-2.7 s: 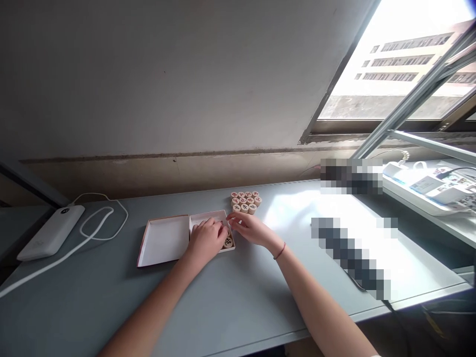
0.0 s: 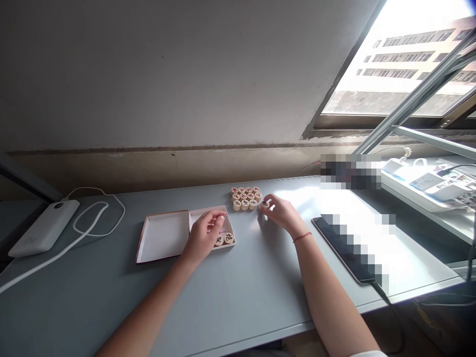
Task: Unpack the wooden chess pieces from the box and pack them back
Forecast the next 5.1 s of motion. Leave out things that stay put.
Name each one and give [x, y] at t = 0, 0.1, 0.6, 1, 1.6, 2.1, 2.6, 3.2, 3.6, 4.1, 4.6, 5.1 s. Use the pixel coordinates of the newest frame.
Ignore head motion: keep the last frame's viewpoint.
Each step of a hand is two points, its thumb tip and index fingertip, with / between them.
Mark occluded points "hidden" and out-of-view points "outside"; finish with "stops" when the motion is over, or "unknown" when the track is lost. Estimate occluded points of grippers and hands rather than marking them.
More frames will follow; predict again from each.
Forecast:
round wooden chess piece, black character: hidden hidden hidden hidden [200, 237] [236, 212] [239, 218] [239, 220] [239, 220] hidden hidden hidden
round wooden chess piece, black character: hidden hidden hidden [197, 246] [200, 232] [209, 219] [213, 224] [239, 215] stops
round wooden chess piece, black character: hidden hidden hidden [207, 239] [207, 239] [207, 239] hidden hidden hidden hidden hidden [214, 226]
left hand: [223, 217]/[227, 217] [223, 217]/[227, 218] [220, 215]/[224, 215] [201, 229]/[199, 240] [204, 233]/[203, 235] [209, 217]/[208, 213] [214, 229]/[215, 219] [212, 230]/[214, 218] [210, 232]/[215, 222] [211, 234]/[214, 237] [208, 237]/[209, 243] [216, 229]/[218, 226]
right hand: [262, 207]/[264, 205] [261, 207]/[264, 203] [258, 205]/[262, 198] [226, 219]/[225, 225] [227, 218]/[223, 213] [236, 215]/[242, 223] [232, 219]/[240, 224] [242, 220]/[242, 219] [240, 221]/[237, 214] [235, 216]/[234, 209] [221, 222]/[232, 235] [218, 230]/[217, 232]

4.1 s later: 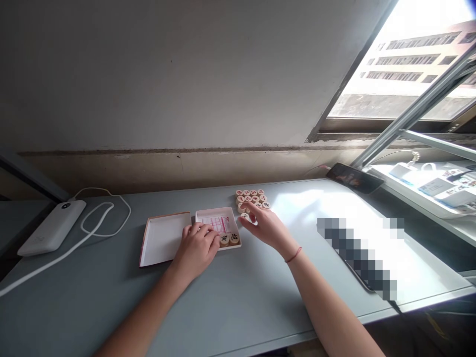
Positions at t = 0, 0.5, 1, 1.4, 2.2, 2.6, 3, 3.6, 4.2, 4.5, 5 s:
round wooden chess piece, black character: hidden hidden [224, 231] [230, 224] [253, 218] [253, 218] [253, 218] hidden hidden hidden hidden
round wooden chess piece, black character: hidden hidden [221, 228] [224, 231] [225, 233] [258, 211] [253, 215] stops
round wooden chess piece, black character: hidden hidden hidden hidden hidden hidden hidden hidden hidden [225, 227] [264, 215]
round wooden chess piece, black character: [225, 239] [225, 239] hidden hidden hidden hidden hidden [225, 239] [226, 239] [218, 225] [222, 230]
left hand: [217, 236]/[220, 239] [214, 239]/[215, 245] [223, 232]/[225, 229] [224, 232]/[224, 228] [225, 236]/[226, 228] [230, 248]/[233, 233] [226, 245]/[231, 236] [224, 241]/[232, 232] [226, 241]/[232, 236] [224, 227]/[221, 219] [225, 230]/[224, 229]
right hand: [241, 219]/[240, 211] [227, 225]/[238, 237] [226, 233]/[223, 234] [233, 223]/[228, 225] [221, 241]/[222, 232] [257, 216]/[256, 217] [256, 220]/[255, 216] [238, 226]/[231, 221] [237, 224]/[229, 222] [226, 235]/[220, 227] [264, 215]/[266, 218]

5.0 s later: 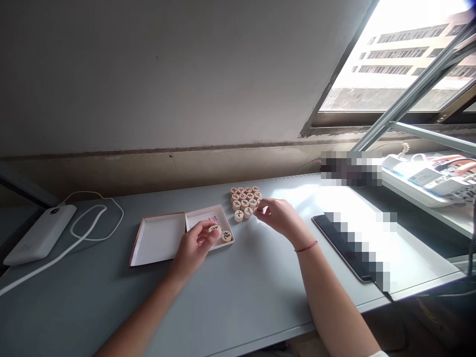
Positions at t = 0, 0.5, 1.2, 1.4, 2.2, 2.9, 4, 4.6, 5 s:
round wooden chess piece, black character: [214, 229] [220, 234] [259, 210] [257, 209] hidden hidden [256, 211] stops
round wooden chess piece, black character: hidden hidden [226, 236] [226, 236] hidden hidden hidden [225, 233] [236, 221]
left hand: [218, 229]/[217, 228] [225, 238]/[219, 231] [225, 245]/[228, 231] [224, 244]/[227, 234] [224, 244]/[231, 240] [229, 249]/[232, 240] [222, 240]/[229, 235] [221, 236]/[223, 238] [223, 237]/[222, 233]
right hand: [258, 212]/[260, 215] [241, 213]/[243, 216] [257, 212]/[254, 212] [259, 215]/[255, 210] [248, 219]/[247, 214] [255, 217]/[251, 211] [256, 213]/[253, 211] [235, 237]/[225, 234] [237, 227]/[234, 222]

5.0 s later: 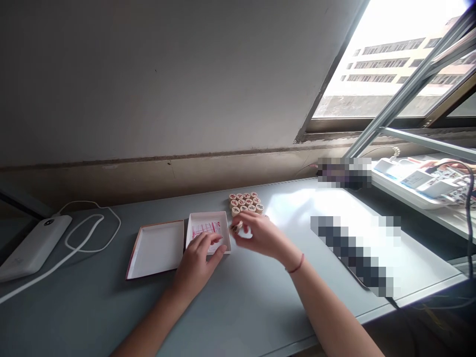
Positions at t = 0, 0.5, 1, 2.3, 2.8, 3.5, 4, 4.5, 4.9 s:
folded plastic chessboard sheet with red grid: [207, 229] [207, 229] [207, 229] [247, 248] [257, 243] stops
round wooden chess piece, black character: [236, 228] [266, 218] hidden hidden [263, 217] stops
left hand: [223, 245]/[222, 241] [219, 251]/[222, 254] [197, 234]/[196, 231] [184, 237]/[190, 231] [187, 230]/[192, 229] [208, 265]/[205, 274] stops
right hand: [237, 234]/[233, 229] [265, 220]/[265, 218] [263, 213]/[263, 208] [257, 240]/[250, 228] [262, 242]/[256, 237] [220, 265]/[226, 274] stops

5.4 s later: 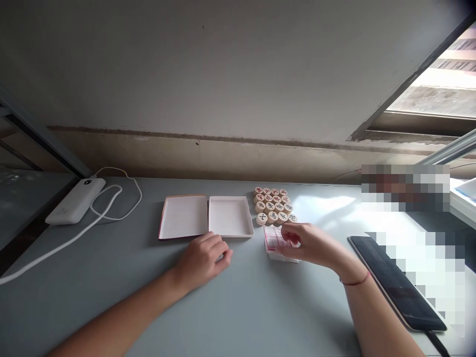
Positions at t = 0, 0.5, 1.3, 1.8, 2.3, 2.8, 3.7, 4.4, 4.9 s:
white cardboard box tray: [231, 217] [229, 221] [232, 237] [233, 242] [238, 250] stops
folded plastic chessboard sheet with red grid: [280, 243] [274, 240] [228, 244] [235, 256] stops
round wooden chess piece, red character: hidden hidden [258, 191] [252, 191] [246, 191] [237, 224] hidden hidden hidden
round wooden chess piece, red character: hidden hidden hidden hidden hidden hidden hidden [263, 191] [253, 202]
left hand: [226, 249]/[223, 258] [222, 241]/[223, 246] [212, 214]/[216, 217] [209, 219]/[217, 218] [211, 220]/[218, 218] [218, 231]/[228, 212] [227, 235]/[234, 215] [217, 232]/[228, 233] [233, 231]/[234, 210]
right hand: [279, 248]/[293, 247] [280, 247]/[293, 250] [227, 253]/[230, 250] [255, 191]/[256, 186] [242, 196]/[239, 188] [233, 229]/[226, 221] [246, 215]/[236, 212] [261, 193]/[260, 191] [248, 199]/[247, 191]

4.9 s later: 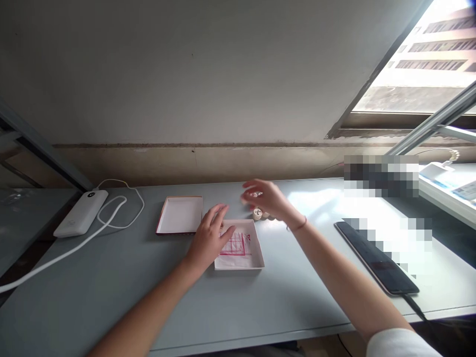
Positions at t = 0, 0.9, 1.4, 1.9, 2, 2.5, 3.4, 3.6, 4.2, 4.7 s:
round wooden chess piece, red character: [249, 200] [230, 226] [228, 225] [228, 225] [229, 226] [228, 228] [230, 226] [230, 226] hidden hidden
round wooden chess piece, red character: hidden hidden hidden [267, 188] [266, 188] [258, 191] [256, 218] [256, 217] [246, 224] [246, 223]
left hand: [233, 227]/[232, 208] [229, 233]/[233, 222] [228, 235]/[234, 218] [229, 231]/[235, 220] [229, 232]/[235, 220] [237, 229]/[238, 210] [234, 264]/[235, 238] [235, 271]/[234, 268] [243, 230]/[248, 218] [235, 225]/[242, 219]
right hand: [244, 197]/[243, 190] [238, 227]/[232, 224] [236, 231]/[233, 228] [264, 189]/[264, 185] [262, 191]/[263, 188] [255, 190]/[253, 186] [253, 216]/[250, 214] [253, 216]/[250, 215] [248, 224]/[246, 222] [250, 220]/[248, 217]

